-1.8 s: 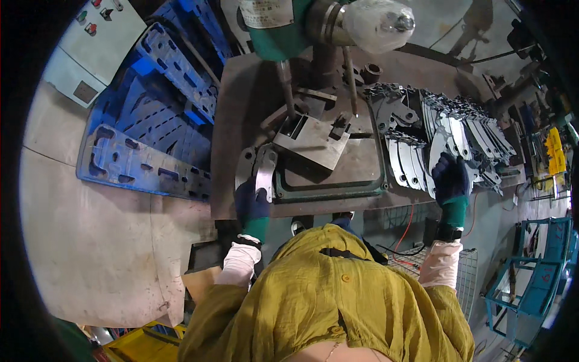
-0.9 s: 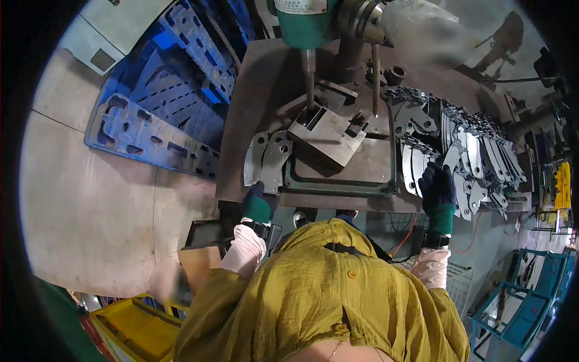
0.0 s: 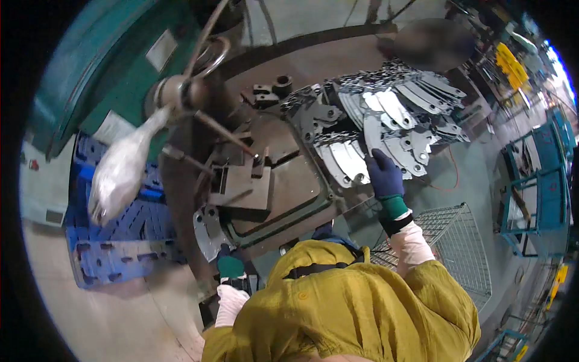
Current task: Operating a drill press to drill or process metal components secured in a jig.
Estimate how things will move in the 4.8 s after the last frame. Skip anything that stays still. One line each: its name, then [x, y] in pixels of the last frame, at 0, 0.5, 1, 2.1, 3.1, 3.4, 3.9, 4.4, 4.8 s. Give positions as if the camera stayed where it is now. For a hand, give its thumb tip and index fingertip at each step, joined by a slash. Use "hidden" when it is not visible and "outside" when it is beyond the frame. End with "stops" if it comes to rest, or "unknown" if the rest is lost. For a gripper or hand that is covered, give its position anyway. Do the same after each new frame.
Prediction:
drill press feed handle with plastic-wrapped grip: [122, 172] [122, 172] [122, 172] [118, 175] [226, 179] [231, 161] [236, 124] [237, 118] [239, 118]
curved steel bracket with hole: [373, 135] [366, 131] [295, 198] [223, 192] [223, 194] [223, 191] [225, 187] [225, 190] [222, 194]
left hand: [224, 245]/[231, 243] [223, 249]/[229, 250] [268, 227]/[255, 206] [226, 200]/[230, 203] [225, 199]/[231, 204] [223, 198]/[227, 199] [229, 200]/[224, 202] [226, 199]/[222, 203] [223, 202]/[228, 203]
right hand: [368, 159]/[374, 150] [362, 155]/[383, 132] [322, 196]/[319, 197] [108, 106]/[84, 164] [212, 183]/[204, 166] [223, 177]/[216, 171] [227, 142]/[228, 133] [232, 131]/[231, 119] [234, 127]/[232, 115]

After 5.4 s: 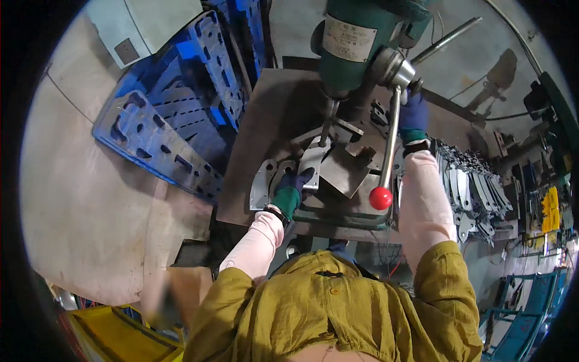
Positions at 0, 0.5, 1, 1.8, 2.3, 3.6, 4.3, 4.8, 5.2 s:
drill press feed handle with plastic-wrapped grip: [413, 91] [396, 110] [396, 148] [438, 88] stops
curved steel bracket with hole: [312, 161] [314, 160] [310, 162] [281, 192] [277, 186] [281, 182] stops
curved steel bracket with hole: hidden hidden hidden hidden hidden [463, 224] [430, 212] [336, 193] [309, 171]
left hand: [312, 167]/[298, 170] [314, 166]/[303, 172] [308, 167]/[301, 170] [274, 216]/[277, 220] [274, 207]/[276, 211] [267, 217]/[273, 219] [324, 230]/[322, 211] [319, 218]/[313, 206] [308, 186]/[307, 184]
right hand: [395, 93]/[402, 88] [386, 113]/[386, 107] [402, 106]/[363, 102] [419, 119]/[381, 121] [452, 177]/[433, 175] [457, 229]/[462, 233] [453, 231]/[450, 222] [416, 185]/[396, 180] [461, 82]/[408, 80]

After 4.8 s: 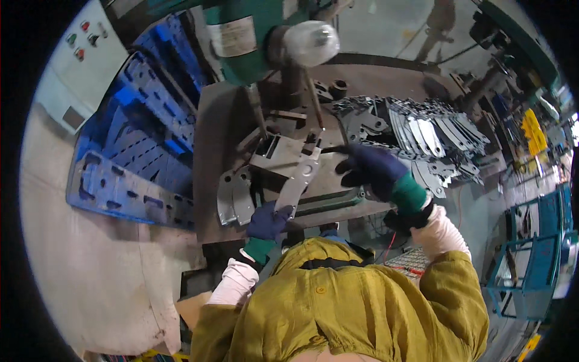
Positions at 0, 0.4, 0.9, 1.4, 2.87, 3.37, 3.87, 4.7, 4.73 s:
drill press feed handle with plastic-wrapped grip: [308, 43] [324, 40] [336, 39] [306, 137] [318, 89] [337, 55] [309, 96] [316, 40] [316, 40]
curved steel bracket with hole: [297, 183] [261, 172] [255, 162] [251, 164] [254, 161] [250, 163] [252, 164] [222, 202] [217, 209]
left hand: [288, 212]/[280, 203] [267, 185]/[268, 184] [262, 166]/[269, 172] [260, 169]/[265, 174] [267, 175]/[265, 176] [261, 168]/[266, 173] [260, 165]/[260, 175] [227, 222]/[222, 216] [225, 226]/[218, 220]
right hand: [361, 149]/[341, 150] [348, 24]/[283, 49] [304, 5]/[248, 30] [291, 125]/[269, 119] [308, 94]/[310, 81] [321, 61]/[327, 53] [303, 118]/[296, 111] [336, 70]/[298, 88] [341, 78]/[305, 93]

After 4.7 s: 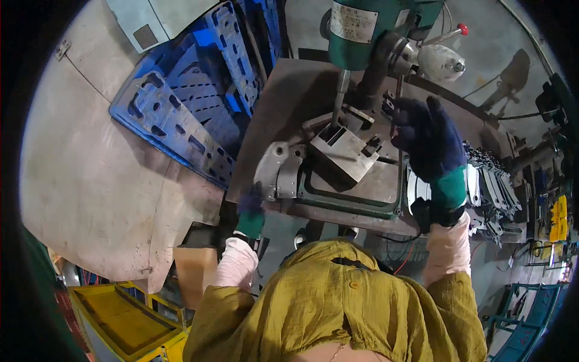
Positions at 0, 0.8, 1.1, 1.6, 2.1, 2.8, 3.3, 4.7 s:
curved steel bracket with hole: [269, 170] [280, 162] [274, 165] stops
curved steel bracket with hole: hidden hidden hidden hidden [481, 224] [431, 192] [318, 170] [325, 145]
left hand: [262, 191]/[258, 183] [264, 183]/[260, 178] [257, 178]/[257, 176] [246, 177]/[247, 169] [246, 184]/[244, 174] [368, 181]/[379, 203] [314, 190]/[325, 187] [324, 153]/[322, 161]
right hand: [436, 102]/[401, 100] [473, 211]/[462, 205] [471, 227]/[482, 230] [481, 223]/[490, 229] [484, 223]/[483, 226] [448, 197]/[455, 181] [346, 197]/[342, 183] [428, 38]/[386, 36]

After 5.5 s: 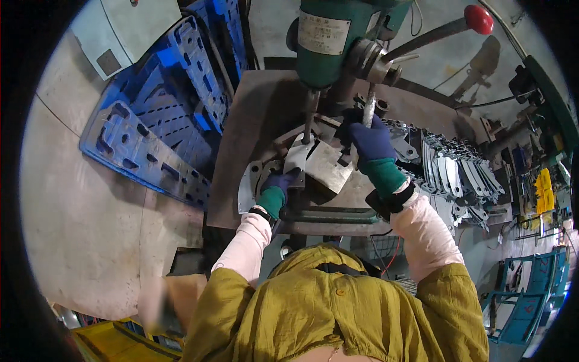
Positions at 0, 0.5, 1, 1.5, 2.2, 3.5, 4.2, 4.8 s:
drill press feed handle with plastic-wrapped grip: [367, 116] [370, 107] [372, 105] [392, 82] [367, 110] [377, 67] stops
curved steel bracket with hole: [296, 159] [294, 159] [294, 160] [296, 159] [295, 157] [242, 186] [247, 186] [247, 186]
left hand: [298, 171]/[285, 171] [292, 171]/[284, 173] [295, 169]/[292, 173] [297, 169]/[294, 175] [296, 165]/[292, 173] [238, 197]/[228, 197] [231, 200]/[228, 195] [211, 197]/[204, 189]
right hand: [348, 123]/[346, 117] [356, 111]/[361, 103] [361, 108]/[369, 98] [372, 85]/[380, 81] [349, 119]/[350, 116] [418, 116]/[383, 121] [439, 214]/[429, 211] [453, 205]/[465, 218]

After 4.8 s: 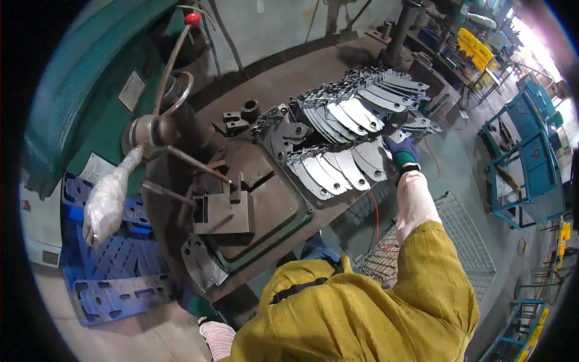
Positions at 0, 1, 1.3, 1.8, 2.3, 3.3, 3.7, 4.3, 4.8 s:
drill press feed handle with plastic-wrapped grip: [107, 204] [107, 204] [107, 204] [107, 204] [116, 183] [214, 181] [212, 147] [212, 141] [211, 94]
curved steel bracket with hole: [398, 137] [384, 155] [279, 236] [218, 239] [208, 218] [212, 216] [215, 213] [209, 219] [210, 219]
left hand: [187, 283]/[178, 281] [196, 263]/[205, 259] [232, 239]/[268, 241] [236, 258]/[229, 245] [215, 224]/[223, 225] [218, 225]/[217, 227] [222, 225]/[219, 228] [210, 226]/[220, 226] [214, 226]/[217, 226]
right hand: [387, 140]/[410, 141] [398, 177]/[398, 165] [324, 227]/[307, 215] [211, 185]/[198, 191] [123, 127]/[108, 170] [205, 191]/[200, 181] [205, 156]/[205, 145] [209, 147]/[207, 134] [201, 100]/[207, 89]

